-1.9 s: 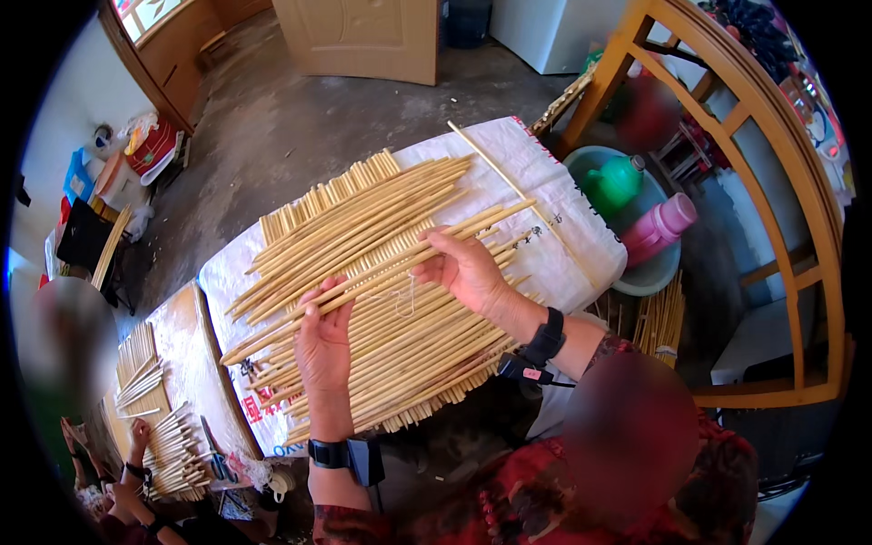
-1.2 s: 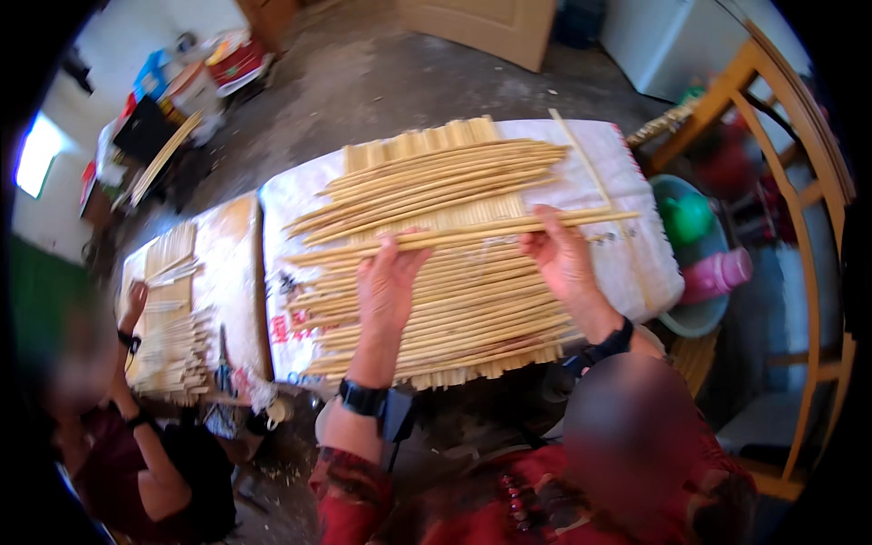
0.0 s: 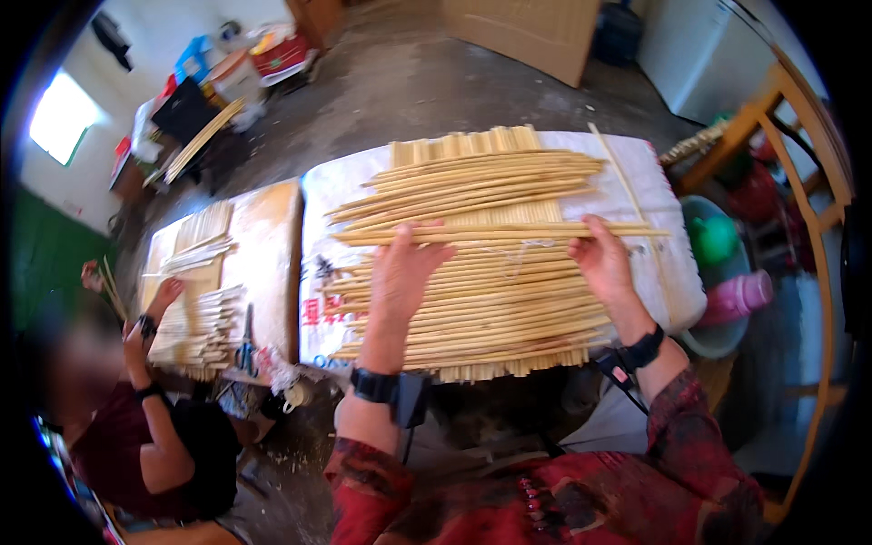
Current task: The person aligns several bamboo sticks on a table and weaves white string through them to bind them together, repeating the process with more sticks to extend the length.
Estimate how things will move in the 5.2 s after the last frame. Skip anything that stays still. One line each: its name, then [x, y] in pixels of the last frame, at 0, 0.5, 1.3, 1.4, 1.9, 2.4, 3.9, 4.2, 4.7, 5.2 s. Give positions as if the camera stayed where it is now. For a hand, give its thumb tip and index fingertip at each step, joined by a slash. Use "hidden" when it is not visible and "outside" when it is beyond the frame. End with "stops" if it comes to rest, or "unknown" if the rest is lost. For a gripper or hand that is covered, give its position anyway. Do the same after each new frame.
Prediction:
long bamboo stick: [499, 234] [510, 236] [496, 237] [493, 238] [471, 244] [466, 242] [509, 240] [501, 252] [478, 234] [483, 249]
long bamboo stick: [495, 228] [508, 230] [494, 230] [491, 231] [465, 237] [462, 236] [508, 234] [498, 239] [679, 169] [533, 228]
left hand: [405, 227]/[420, 222] [369, 234]/[382, 227] [362, 240]/[378, 234] [371, 238]/[387, 232] [425, 235]/[443, 228] [421, 231]/[441, 229] [437, 231]/[451, 225] [464, 238]/[481, 227] [441, 229]/[453, 216] [431, 234]/[444, 225]
right hand: [596, 221]/[584, 217] [581, 222]/[559, 220] [575, 221]/[558, 217] [579, 222]/[565, 217] [585, 226]/[572, 224] [579, 220]/[559, 224] [542, 250]/[546, 233] [538, 249]/[531, 238] [678, 166]/[672, 152] [538, 229]/[524, 258]

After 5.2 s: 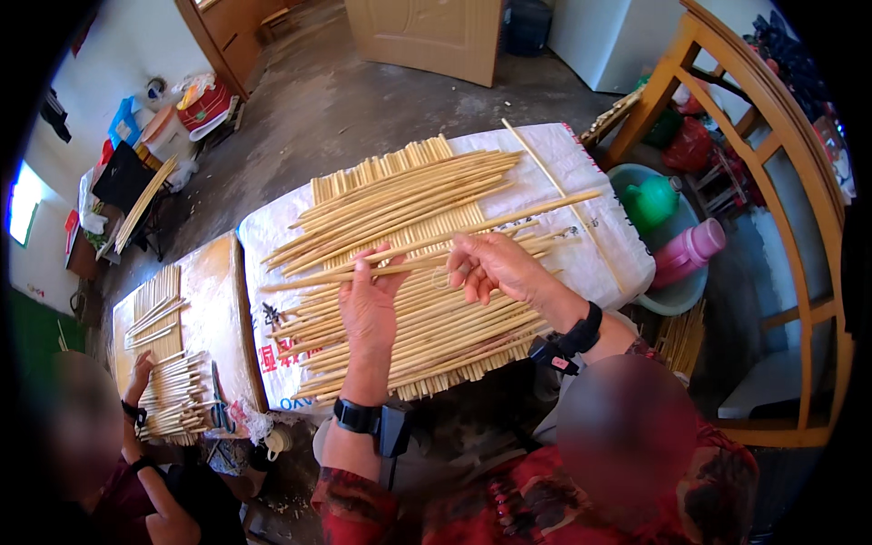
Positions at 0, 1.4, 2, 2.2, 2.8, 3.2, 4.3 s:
long bamboo stick: [413, 264] [437, 254] [426, 258] [429, 256] [431, 259] [431, 261] [427, 269]
long bamboo stick: [456, 234] [435, 246] [424, 250] [428, 248] [431, 252] [432, 255] [426, 262]
left hand: [360, 259]/[372, 249] [360, 261]/[377, 252] [355, 261]/[373, 255] [365, 262]/[378, 254] [367, 266]/[377, 263] [358, 271]/[367, 270] [373, 274]/[387, 272]
right hand: [461, 235]/[455, 265] [504, 222]/[491, 224] [503, 225]/[487, 226] [504, 224]/[487, 225] [496, 229]/[481, 230] [488, 232]/[471, 237] [495, 234]/[482, 237]

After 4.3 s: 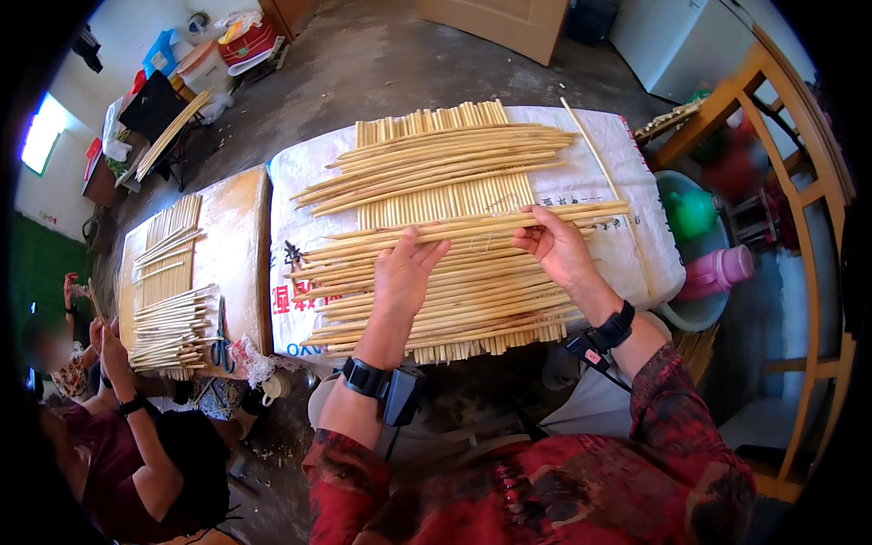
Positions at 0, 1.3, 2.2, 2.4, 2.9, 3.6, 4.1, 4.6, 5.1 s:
long bamboo stick: [466, 232] [456, 224] [448, 219] [448, 219] [446, 219] stops
long bamboo stick: [466, 225] [457, 218] [448, 213] [447, 214] [446, 212] [438, 214] stops
left hand: [409, 228]/[423, 228] [401, 216]/[409, 215] [452, 261]/[444, 245] [447, 267]/[440, 248] [444, 275]/[439, 255] [452, 277]/[443, 256] [445, 276]/[440, 256] [446, 276]/[439, 257] [455, 273]/[445, 259]
right hand: [541, 209]/[527, 210] [474, 236]/[470, 204] [454, 221]/[456, 211] [449, 224]/[450, 215] [446, 223]/[449, 213] [443, 223]/[439, 209] [441, 224]/[441, 214] [441, 223]/[443, 216] [444, 222]/[440, 209]

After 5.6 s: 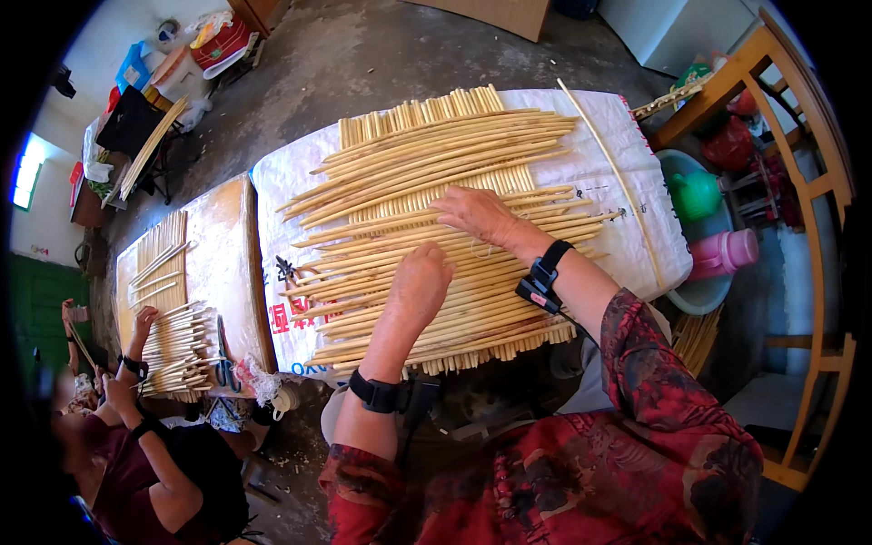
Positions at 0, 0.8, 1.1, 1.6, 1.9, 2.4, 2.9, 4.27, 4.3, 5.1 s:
long bamboo stick: [436, 219] [435, 219] [447, 211] [491, 251] [486, 261] [405, 221] [403, 224] [439, 218] [439, 218] [458, 235]
long bamboo stick: [435, 213] [433, 212] [444, 203] [485, 245] [490, 264] [415, 221] [411, 223] [448, 219] [449, 219] [466, 237]
left hand: [450, 266]/[442, 259] [451, 263]/[442, 256] [421, 217]/[413, 207] [462, 278]/[461, 302] [465, 278]/[460, 305] [409, 231]/[425, 247] [408, 232]/[427, 248] [438, 239]/[456, 259] [438, 240]/[457, 259] [453, 256]/[468, 276]
right hand: [441, 222]/[436, 207] [441, 220]/[437, 205] [453, 219]/[441, 203] [479, 275]/[465, 265] [488, 275]/[466, 262] [511, 193]/[510, 194] [506, 194]/[507, 192] [484, 258]/[462, 243] [484, 259]/[463, 243] [490, 264]/[481, 257]

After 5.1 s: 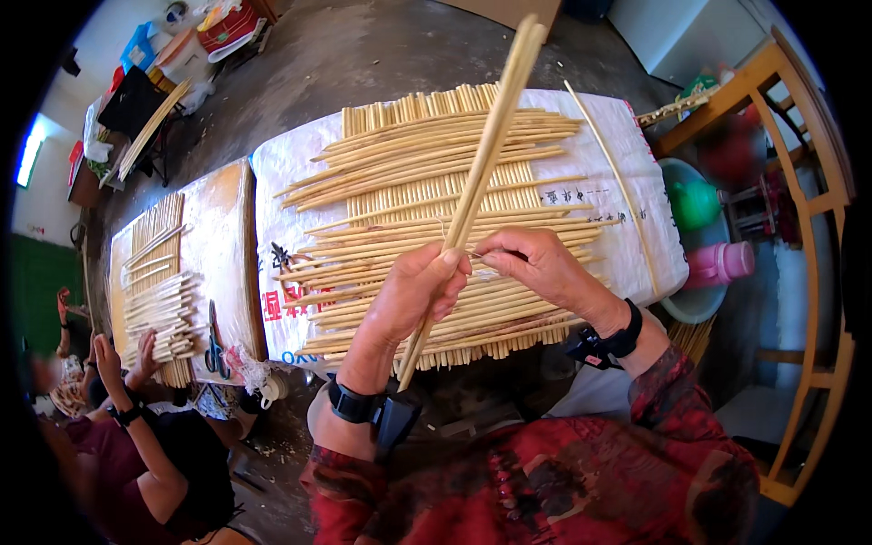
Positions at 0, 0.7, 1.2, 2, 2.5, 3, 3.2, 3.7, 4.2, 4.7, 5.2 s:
long bamboo stick: [458, 229] [458, 240] [461, 249] [467, 248] [461, 239] [422, 224] [427, 227] [425, 223] [427, 224] stops
long bamboo stick: [466, 232] [467, 241] [470, 250] [476, 250] [471, 242] [436, 225] [442, 229] [439, 224] [441, 225] stops
white string: [473, 255] [480, 263] [482, 270] [455, 251] [477, 268] [468, 253] [469, 254] [473, 246] stops
left hand: [452, 250]/[466, 271] [454, 265]/[470, 288] [461, 274]/[473, 298] [468, 273]/[482, 289] [464, 279]/[475, 299] [432, 259]/[450, 283] [434, 265]/[452, 289] [431, 265]/[453, 290] [431, 269]/[453, 296] [435, 270]/[457, 297] [437, 275]/[459, 302]
right hand: [489, 260]/[480, 252] [505, 278]/[491, 272] [501, 281]/[488, 274] [486, 274]/[483, 268] [496, 282]/[498, 277] [498, 273]/[485, 257] [498, 281]/[478, 266] [491, 288]/[470, 267] [488, 286]/[467, 265] [491, 287]/[468, 266] [498, 291]/[469, 273]

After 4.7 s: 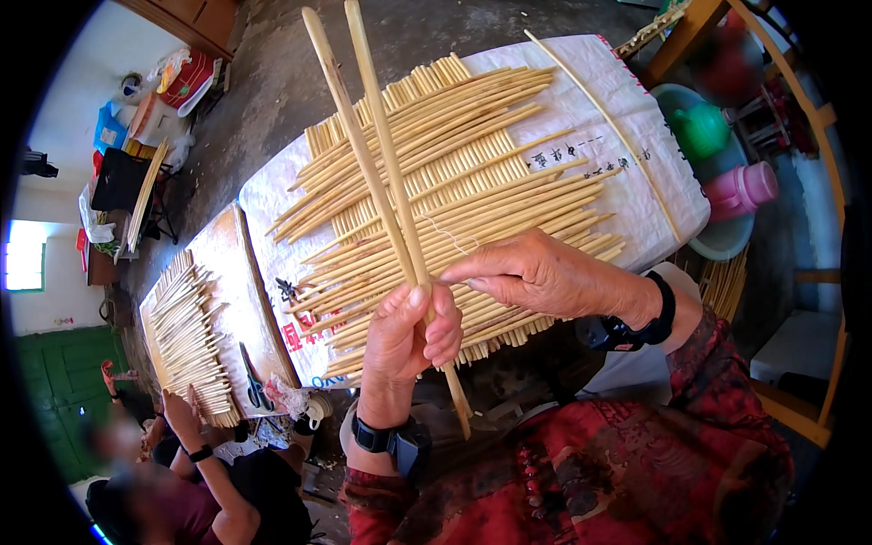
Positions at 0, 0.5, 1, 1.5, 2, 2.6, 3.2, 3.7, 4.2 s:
long bamboo stick: [395, 238] [397, 240] [431, 244] [447, 249] [462, 257] [483, 258] [475, 245] [464, 244] [457, 245]
long bamboo stick: [410, 236] [412, 237] [446, 243] [462, 248] [473, 258] [494, 259] [491, 245] stops
white string: [456, 243] [457, 244] [468, 257] [441, 249] [457, 253] [459, 261] [453, 265] [453, 261] [468, 259]
left hand: [411, 285]/[440, 307] [413, 291]/[443, 313] [435, 288]/[461, 316] [441, 286]/[471, 307] [448, 291]/[477, 309] [472, 295]/[497, 313] [478, 290]/[494, 302] [465, 281]/[486, 289] [457, 279]/[484, 294]
right hand: [475, 290]/[445, 273] [482, 293]/[449, 279] [490, 294]/[465, 282] [493, 285]/[479, 277] [507, 288]/[494, 284] [508, 296]/[494, 285] [500, 284]/[483, 270] [496, 276]/[483, 266] [499, 276]/[487, 268]

